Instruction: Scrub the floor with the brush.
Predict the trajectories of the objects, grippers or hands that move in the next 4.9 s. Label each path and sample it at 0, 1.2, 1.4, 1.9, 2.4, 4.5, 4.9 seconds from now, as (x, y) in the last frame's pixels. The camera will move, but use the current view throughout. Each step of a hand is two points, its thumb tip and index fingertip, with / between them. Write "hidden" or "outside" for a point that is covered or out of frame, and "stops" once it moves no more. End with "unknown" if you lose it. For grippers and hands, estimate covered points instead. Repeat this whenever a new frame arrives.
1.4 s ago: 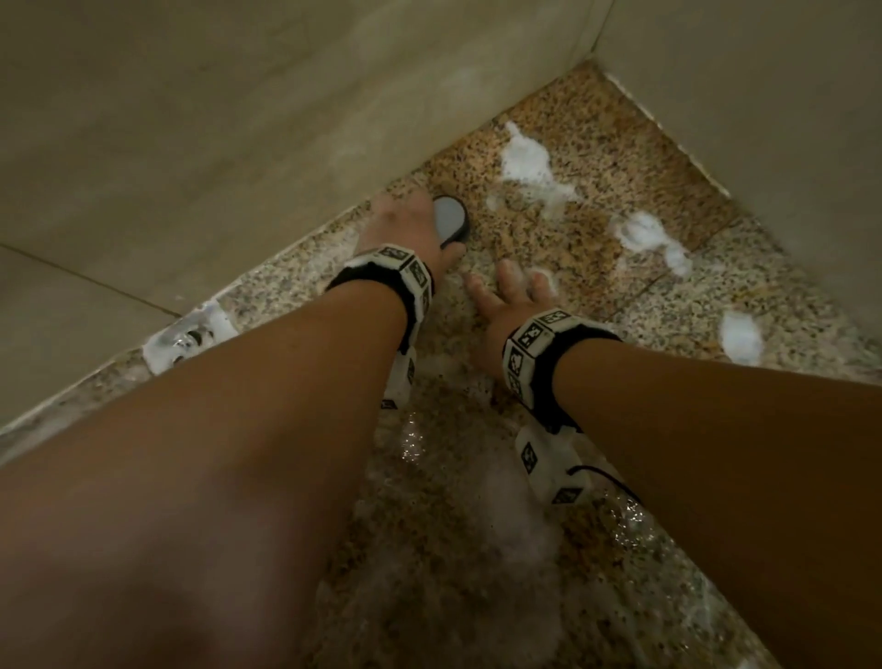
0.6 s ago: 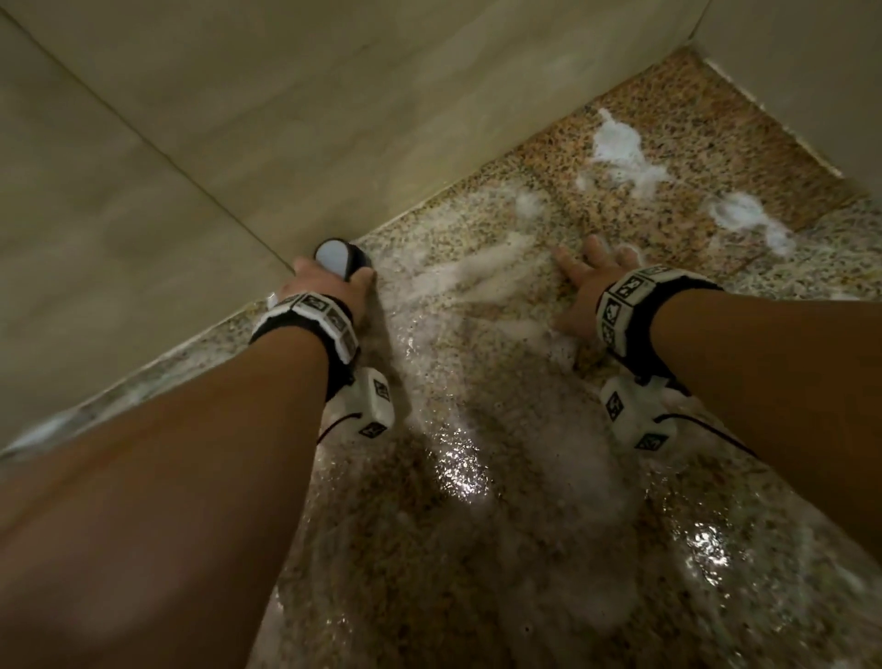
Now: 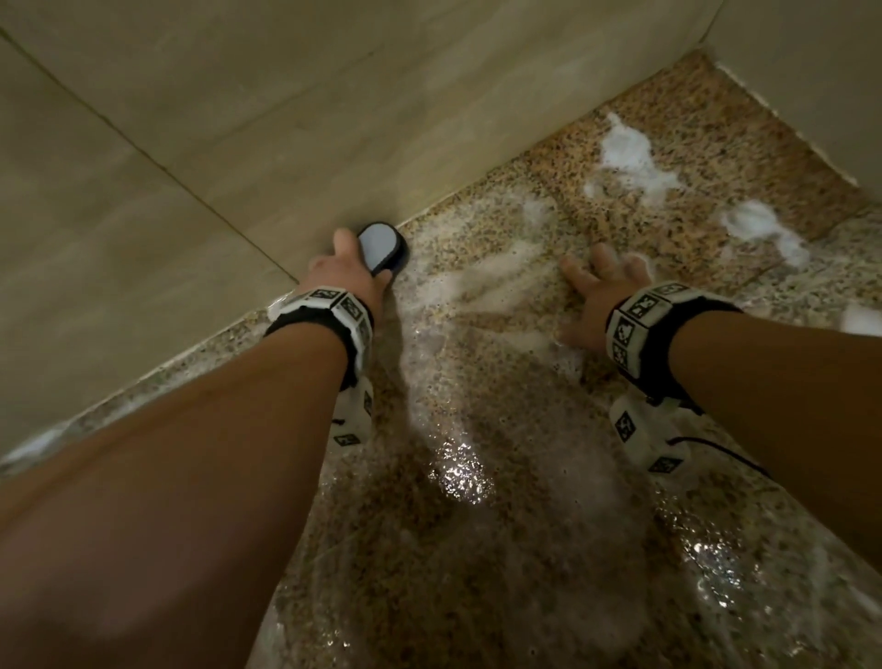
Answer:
grey and black scrub brush: (376, 251) (517, 269) (535, 300) (684, 421) (625, 371) (742, 614) (728, 562)
left hand: (383, 269)/(349, 258) (524, 292)/(491, 263) (544, 327)/(508, 291) (676, 457)/(644, 407) (642, 416)/(586, 350) (734, 665)/(700, 552) (715, 603)/(683, 520)
right hand: (557, 333)/(565, 262) (582, 326)/(563, 262) (637, 301)/(607, 268) (795, 455)/(809, 411) (874, 624)/outside outside outside

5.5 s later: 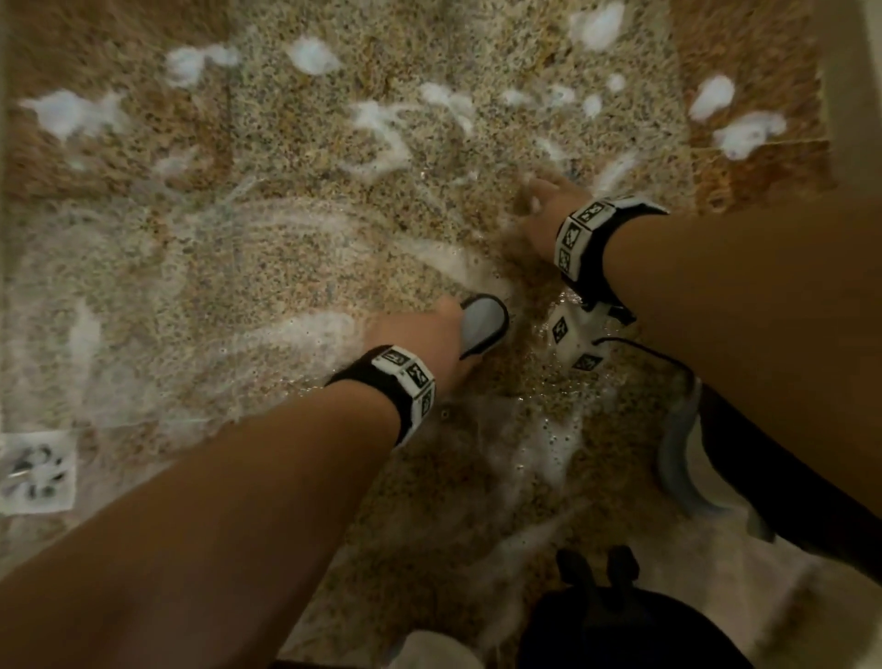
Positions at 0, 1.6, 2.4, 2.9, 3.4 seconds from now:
grey and black scrub brush: (477, 326) (572, 273) (636, 224) (683, 283) (740, 252)
left hand: (471, 352)/(445, 316) (575, 308)/(542, 279) (637, 256)/(604, 208) (664, 317)/(629, 280) (611, 305)/(538, 210)
right hand: (532, 220)/(532, 184) (692, 225)/(692, 214) (790, 230)/(796, 227) (663, 263)/(698, 282) (726, 246)/(766, 249)

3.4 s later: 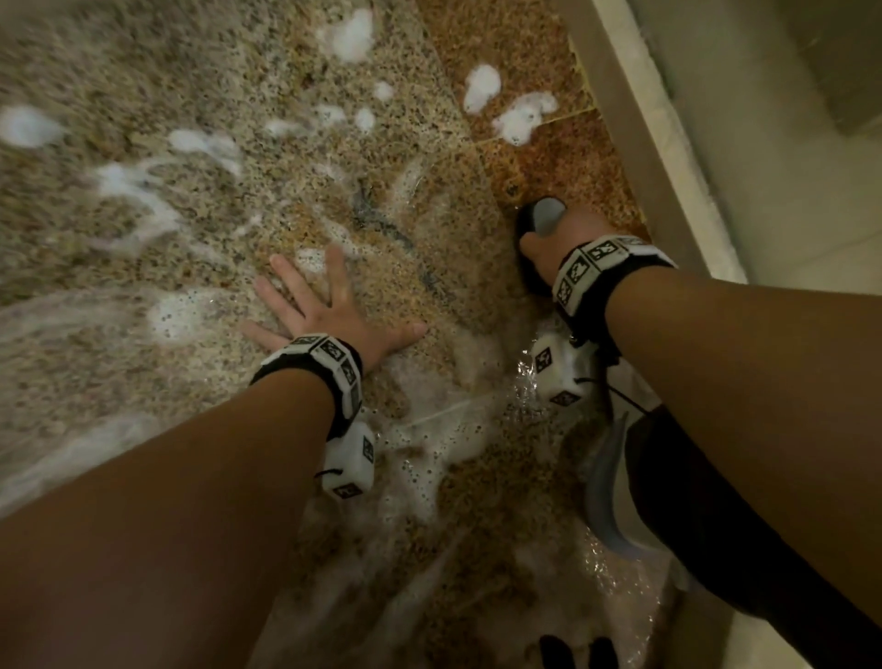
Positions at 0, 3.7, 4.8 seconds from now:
grey and black scrub brush: (543, 234) (610, 194) (526, 205)
right hand: (526, 233)/(567, 225) (592, 204)/(614, 177) (507, 219)/(543, 216)

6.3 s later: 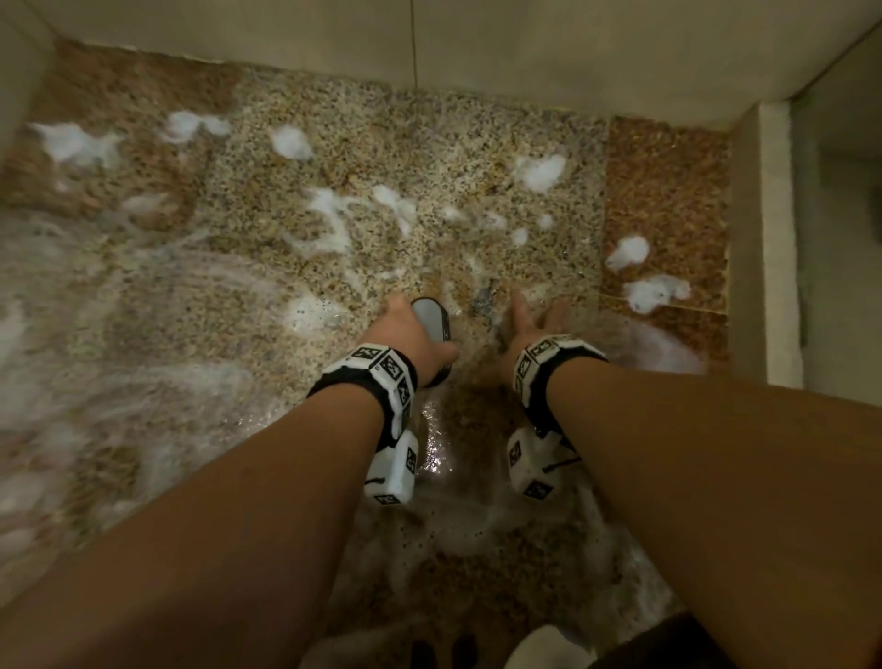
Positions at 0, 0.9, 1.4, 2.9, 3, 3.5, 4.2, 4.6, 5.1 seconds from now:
grey and black scrub brush: (429, 328) (379, 283) (466, 288) (528, 315) (485, 291) (218, 305) (228, 312) (255, 313) (108, 335)
left hand: (447, 343)/(396, 299) (401, 290)/(352, 267) (472, 307)/(440, 273) (535, 337)/(507, 302) (494, 311)/(459, 278) (249, 305)/(189, 304) (252, 321)/(198, 318) (283, 317)/(231, 316) (153, 322)/(94, 339)
right hand: (476, 376)/(521, 300) (477, 374)/(529, 294) (574, 363)/(592, 314) (546, 370)/(593, 324) (540, 361)/(579, 307) (387, 302)/(425, 231) (383, 313)/(424, 235) stops

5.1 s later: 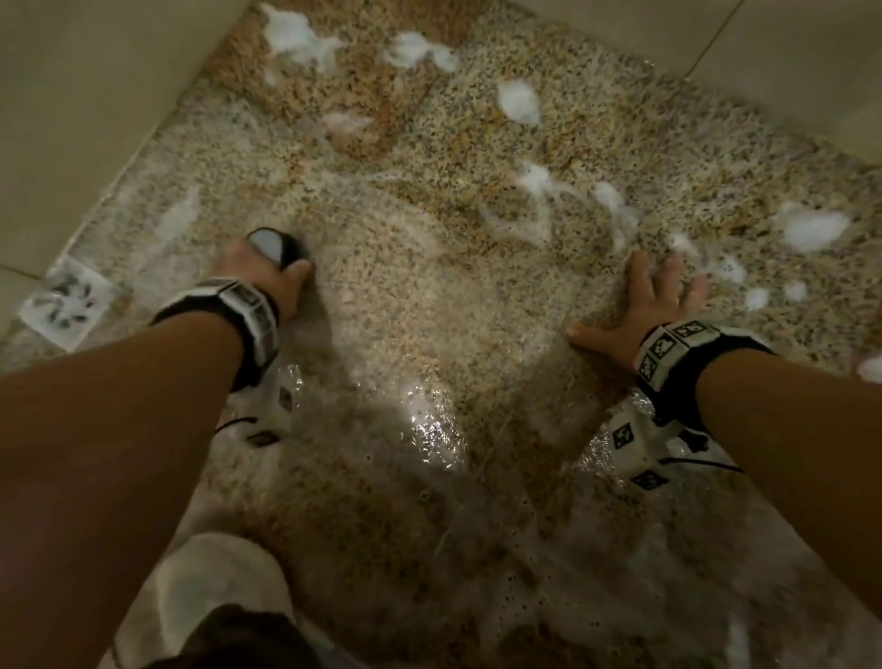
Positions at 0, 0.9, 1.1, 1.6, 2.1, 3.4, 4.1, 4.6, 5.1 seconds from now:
grey and black scrub brush: (273, 252) (454, 153) (561, 215) (427, 188) (392, 204) (521, 216) (329, 157) (515, 173) (287, 137)
left hand: (320, 255)/(255, 250) (479, 173)/(421, 134) (580, 239)/(536, 197) (453, 207)/(397, 179) (421, 220)/(369, 197) (507, 236)/(493, 214) (365, 175)/(295, 153) (523, 189)/(483, 169) (316, 144)/(255, 136)
right hand: (563, 332)/(640, 256) (568, 328)/(643, 254) (565, 328)/(645, 251) (568, 327)/(643, 253) (567, 323)/(633, 252) (526, 246)/(556, 148) unknown

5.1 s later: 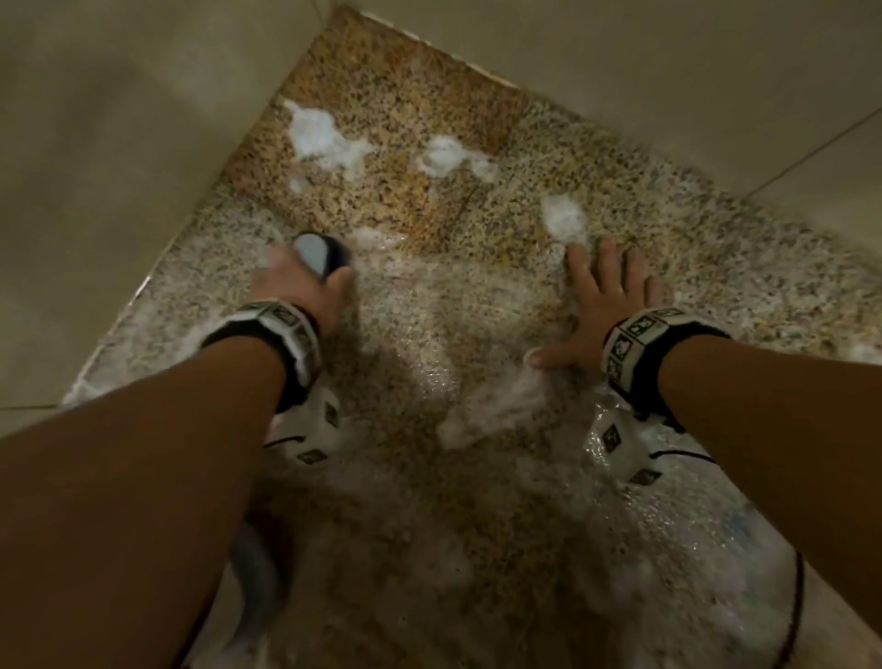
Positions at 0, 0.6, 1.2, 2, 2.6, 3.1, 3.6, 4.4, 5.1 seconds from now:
grey and black scrub brush: (316, 258) (431, 245) (538, 285) (264, 239) (147, 285) (208, 199) (354, 197) (162, 301) (231, 184)
left hand: (347, 268)/(281, 255) (450, 260)/(402, 237) (552, 302)/(511, 281) (307, 243)/(256, 246) (182, 279)/(110, 296) (235, 203)/(186, 209) (372, 213)/(331, 201) (195, 299)/(133, 311) (238, 202)/(201, 174)
right hand: (521, 358)/(575, 246) (520, 358)/(573, 245) (524, 358)/(575, 245) (518, 359)/(571, 242) (397, 289)/(463, 188) (396, 289)/(464, 186) (396, 286)/(465, 186) (393, 297)/(460, 192) (394, 293)/(462, 190)

